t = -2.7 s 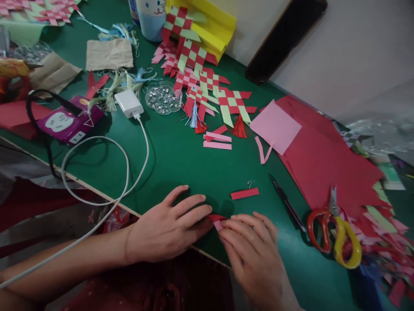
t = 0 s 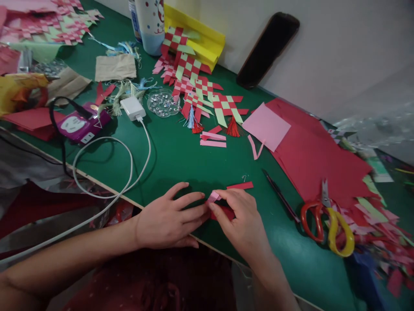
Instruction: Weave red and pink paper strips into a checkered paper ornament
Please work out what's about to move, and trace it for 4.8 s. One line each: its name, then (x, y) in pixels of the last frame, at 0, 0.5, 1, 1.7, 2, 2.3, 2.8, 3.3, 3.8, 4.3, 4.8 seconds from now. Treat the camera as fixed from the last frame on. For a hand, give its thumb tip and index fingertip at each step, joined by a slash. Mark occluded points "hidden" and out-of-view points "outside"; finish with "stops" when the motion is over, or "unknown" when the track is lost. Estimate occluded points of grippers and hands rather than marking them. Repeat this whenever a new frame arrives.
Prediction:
red and pink woven paper piece: (218, 207) (213, 216) (212, 214) (216, 211) (216, 209) (216, 208) (220, 210) stops
folded red paper strip: (241, 186) (241, 186) (241, 186) (241, 186) (241, 186) (241, 186) (239, 186) (238, 187) (237, 186) (238, 198) (232, 208)
right hand: (213, 201)/(212, 195) (221, 220)/(214, 223) (220, 220)/(213, 221) (220, 205)/(216, 198) (226, 208)/(222, 203) (229, 209)/(225, 207) (248, 194)/(244, 180) (248, 189)/(245, 183) (249, 192)/(247, 193) (247, 204)/(242, 204) (241, 213)/(236, 216)

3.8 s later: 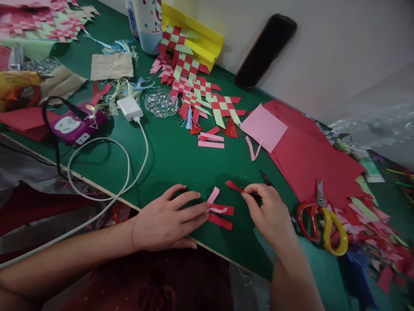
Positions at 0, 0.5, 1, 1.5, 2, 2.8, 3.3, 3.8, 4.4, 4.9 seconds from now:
folded red paper strip: (235, 187) (236, 198) (229, 209) (222, 209) (219, 205) (224, 200) (219, 204) (214, 202) (216, 204) (218, 206)
right hand: (246, 193)/(245, 194) (245, 205)/(240, 205) (239, 214)/(234, 217) (234, 215)/(229, 216) (229, 207)/(222, 210) (227, 205)/(229, 186) (228, 205)/(227, 207) (221, 208)/(212, 197) (220, 204)/(207, 192) (228, 211)/(222, 202)

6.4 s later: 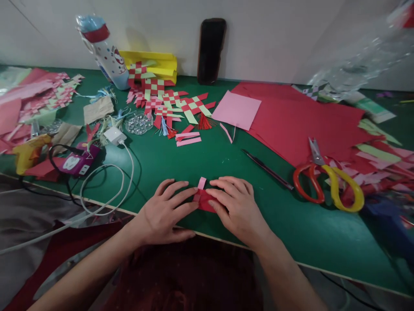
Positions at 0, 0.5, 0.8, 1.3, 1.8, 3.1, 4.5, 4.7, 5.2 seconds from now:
red and pink woven paper piece: (205, 200) (207, 200) (207, 200) (209, 203) (209, 202) (208, 202) (219, 181) (221, 175) (221, 180)
folded red paper strip: hidden hidden hidden hidden hidden (211, 197) (225, 180) (228, 173) (231, 178)
left hand: (193, 230)/(198, 205) (193, 230)/(197, 206) (196, 233)/(200, 197) (205, 232)/(204, 194) (199, 235)/(202, 198) (185, 221)/(193, 202) (217, 172)/(222, 160) (220, 166)/(220, 155) (228, 163)/(217, 172)
right hand: (211, 197)/(206, 192) (220, 193)/(206, 181) (221, 190)/(201, 182) (222, 189)/(202, 183) (224, 205)/(208, 194) (243, 210)/(234, 194) (226, 165)/(222, 162) (229, 157)/(228, 149) (226, 160)/(226, 152)

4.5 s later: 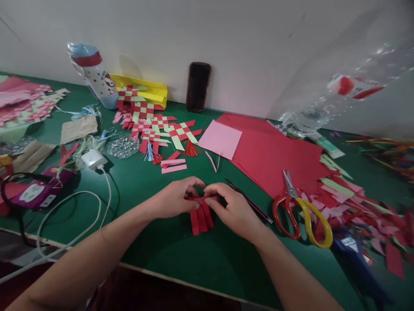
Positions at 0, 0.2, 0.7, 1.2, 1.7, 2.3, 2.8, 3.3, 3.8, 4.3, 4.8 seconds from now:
red and pink woven paper piece: (201, 215) (203, 209) (203, 215) (205, 214) (203, 206) (202, 206) (203, 205) (204, 203) (203, 202) (179, 244) (176, 243)
folded red paper strip: (208, 213) (210, 206) (212, 213) (214, 212) hidden hidden hidden hidden hidden (184, 238) (180, 236)
left hand: (200, 205)/(204, 191) (202, 200)/(203, 186) (209, 198)/(200, 205) (209, 199)/(199, 204) (207, 189)/(199, 195) (204, 183)/(197, 193) (204, 186)/(201, 190) (202, 186)/(201, 188) (201, 183)/(200, 179) (154, 267)/(164, 254) (160, 278)/(166, 256)
right hand: (208, 198)/(205, 195) (211, 191)/(211, 181) (208, 195)/(209, 184) (211, 190)/(210, 180) (207, 194)/(209, 204) (205, 195)/(207, 206) (198, 204)/(205, 212) (198, 204)/(200, 212) (197, 202)/(200, 208) (172, 247)/(181, 253) (192, 240)/(188, 226)

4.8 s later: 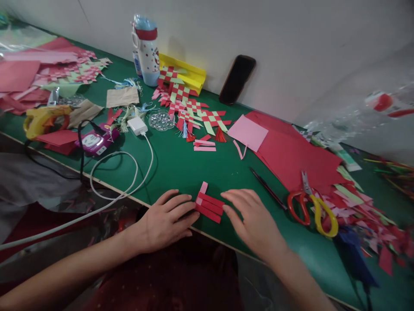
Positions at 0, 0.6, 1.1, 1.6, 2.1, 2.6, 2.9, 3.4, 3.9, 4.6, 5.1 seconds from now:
left hand: (192, 230)/(199, 214) (191, 230)/(200, 212) (193, 231)/(202, 208) (192, 230)/(201, 209) (192, 228)/(199, 209) (192, 228)/(200, 210) (190, 229)/(199, 212) (193, 228)/(202, 207) stops
right hand: (225, 205)/(219, 195) (212, 212)/(208, 198) (216, 219)/(208, 214) (218, 218)/(212, 210) (214, 201)/(203, 194) (211, 201)/(203, 194) (210, 202)/(203, 194) (219, 212)/(206, 204) (234, 216)/(226, 209) (217, 197)/(201, 193) (213, 195)/(205, 191)

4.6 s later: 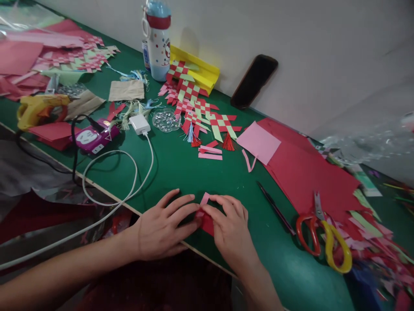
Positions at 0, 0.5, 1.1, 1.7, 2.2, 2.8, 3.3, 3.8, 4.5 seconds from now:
folded pink paper strip: (249, 162) (249, 162) (249, 162) (249, 162) (249, 162) (249, 162) (247, 162) (238, 193) (231, 226)
left hand: (189, 243)/(200, 220) (189, 243)/(199, 222) (189, 245)/(200, 221) (187, 246)/(201, 222) (187, 247)/(203, 227) (189, 249)/(204, 228) (190, 248)/(200, 220) (189, 247)/(197, 221) (189, 246)/(194, 224)
right hand: (217, 213)/(201, 206) (213, 211)/(206, 205) (211, 213)/(203, 212) (230, 238)/(221, 227) (224, 240)/(215, 233) (237, 187)/(227, 180) (252, 169)/(248, 169) (242, 206)/(237, 207) (233, 249)/(229, 246)

